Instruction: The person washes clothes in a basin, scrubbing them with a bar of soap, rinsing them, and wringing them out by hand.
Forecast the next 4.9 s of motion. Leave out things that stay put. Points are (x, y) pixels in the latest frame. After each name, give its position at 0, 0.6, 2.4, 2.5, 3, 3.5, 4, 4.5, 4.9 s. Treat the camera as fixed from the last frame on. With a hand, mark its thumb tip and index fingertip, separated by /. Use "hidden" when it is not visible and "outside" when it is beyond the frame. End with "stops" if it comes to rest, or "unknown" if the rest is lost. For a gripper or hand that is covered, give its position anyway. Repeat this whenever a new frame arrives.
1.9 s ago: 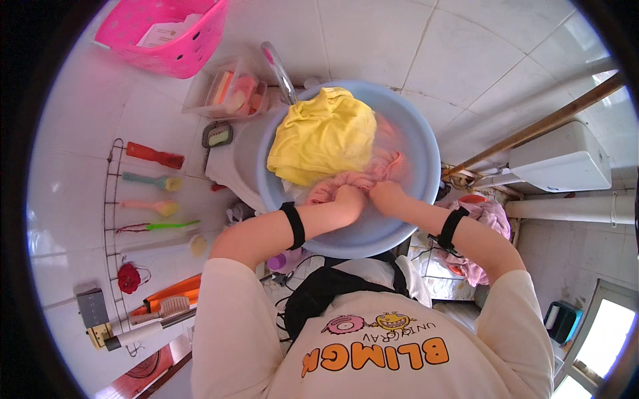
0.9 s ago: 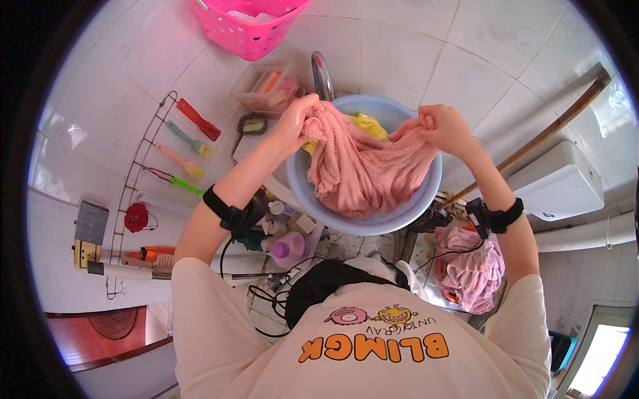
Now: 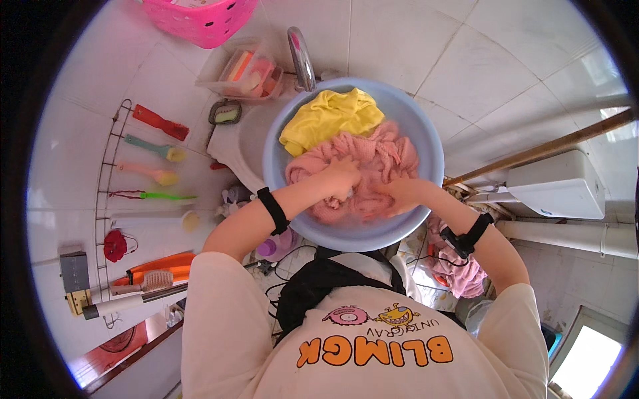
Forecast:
pink fleece garment: (359, 172) (362, 171) (355, 173) (349, 172) (335, 172) (345, 173) (351, 187) (355, 172) (342, 158)
left hand: (341, 196)/(347, 185) (343, 194)/(349, 182) (284, 113)/(275, 112) (284, 97)/(281, 101) (263, 18)/(268, 25) (314, 70)/(309, 73) (326, 157)/(313, 93) (304, 101)/(301, 83) (216, 68)/(223, 44)
right hand: (386, 220)/(371, 187) (388, 211)/(382, 201) (423, 137)/(424, 125) (393, 157)/(394, 137) (355, 132)/(354, 123) (328, 143)/(343, 130) (361, 77)/(349, 94) (388, 138)/(385, 130) (399, 151)/(388, 126)

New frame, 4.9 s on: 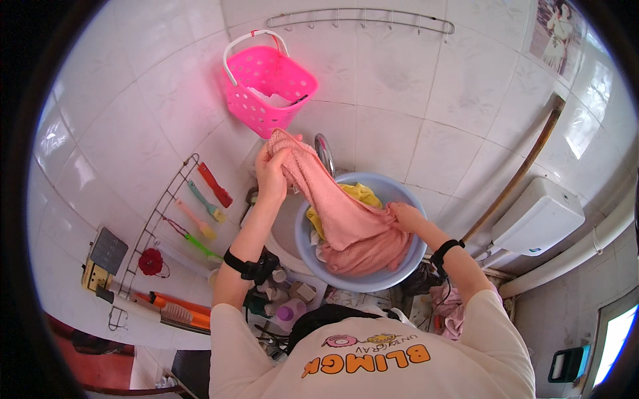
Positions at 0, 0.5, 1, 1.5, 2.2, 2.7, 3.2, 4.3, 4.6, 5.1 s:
pink fleece garment: (353, 223) (360, 228) (367, 237) (349, 228) (357, 182) (364, 237) (363, 241) (356, 249) (359, 243) (348, 217)
left hand: (288, 148)/(292, 135) (285, 163)/(289, 159) (365, 234)/(362, 217) (320, 188)/(329, 178) (273, 123)/(288, 112) (331, 201)/(342, 198) (354, 260)/(359, 241) (368, 261)/(367, 261) (347, 251)/(352, 240) (321, 175)/(313, 171)
right hand: (395, 226)/(385, 208) (391, 195)/(387, 190) (371, 205)/(359, 191) (387, 246)/(386, 219) (415, 95)/(403, 100) (400, 205)/(397, 203) (386, 265)/(374, 241) (379, 251)/(378, 243) (379, 253)/(377, 234) (365, 194)/(360, 191)

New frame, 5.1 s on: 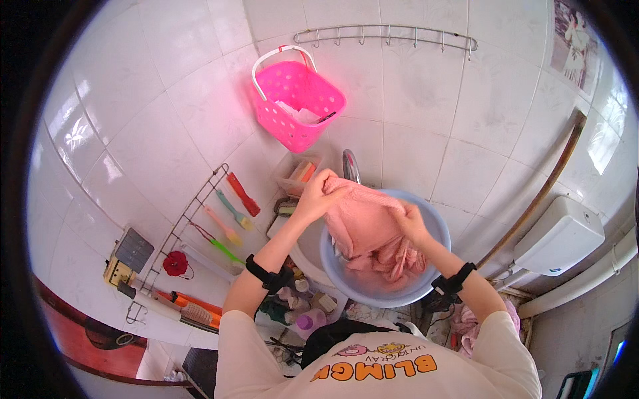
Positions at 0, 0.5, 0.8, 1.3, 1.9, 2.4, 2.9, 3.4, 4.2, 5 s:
pink fleece garment: (371, 231) (389, 240) (392, 246) (388, 252) (390, 252) (396, 258) (389, 259) (387, 246) (388, 239) (391, 208)
left hand: (347, 190)/(340, 185) (352, 237)/(351, 228) (360, 217)/(356, 216) (375, 234)/(370, 233) (376, 223)/(374, 221) (394, 244)/(389, 233) (386, 234)/(385, 237) (376, 198)/(385, 200) (376, 200)/(378, 197) (373, 179)/(367, 172)
right hand: (390, 209)/(385, 206) (424, 208)/(420, 205) (429, 222)/(433, 212) (399, 221)/(398, 224) (409, 229)/(412, 221) (398, 248)/(399, 238) (395, 242)/(395, 237) (376, 193)/(383, 193) (387, 200)/(388, 202) (400, 133)/(388, 137)

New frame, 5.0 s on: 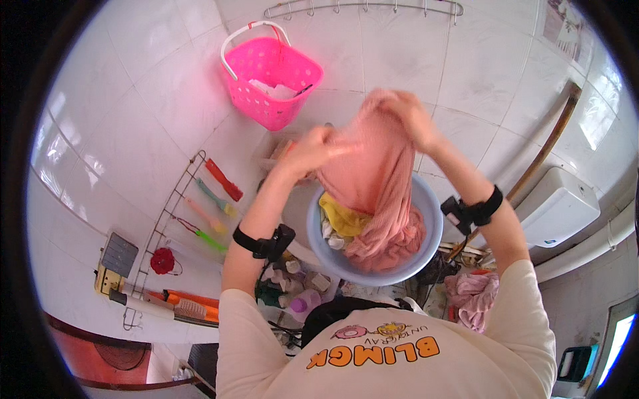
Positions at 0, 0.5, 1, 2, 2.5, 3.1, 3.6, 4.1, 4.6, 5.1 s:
pink fleece garment: (377, 184) (372, 211) (370, 195) (381, 233) (383, 245) (378, 215) (373, 221) (385, 219) (377, 225) (369, 229)
left hand: (357, 153)/(349, 147) (359, 156)/(363, 146) (300, 102)/(309, 96) (365, 211)/(361, 198) (374, 213)/(371, 204) (352, 171)/(360, 171) (345, 184)/(351, 179) (362, 173)/(372, 180) (370, 184)/(374, 184) (348, 206)/(348, 202)
right hand: (383, 102)/(370, 107) (375, 204)/(374, 186) (405, 184)/(401, 173) (390, 212)/(398, 199) (387, 223)/(388, 218) (404, 182)/(400, 189) (388, 186)/(382, 187) (372, 164)/(381, 168) (370, 168)/(379, 174) (384, 202)/(390, 195)

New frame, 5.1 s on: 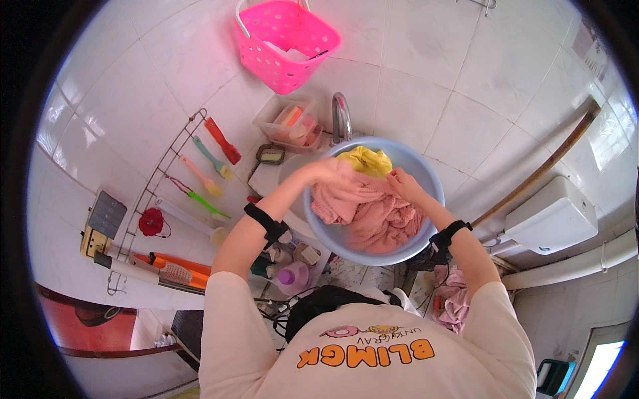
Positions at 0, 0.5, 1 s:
pink fleece garment: (367, 207) (365, 185) (366, 157)
left hand: (349, 181)/(349, 177) (342, 135)/(340, 126) (330, 87)/(337, 78)
right hand: (386, 182)/(392, 176) (417, 153)/(414, 155) (424, 66)/(418, 66)

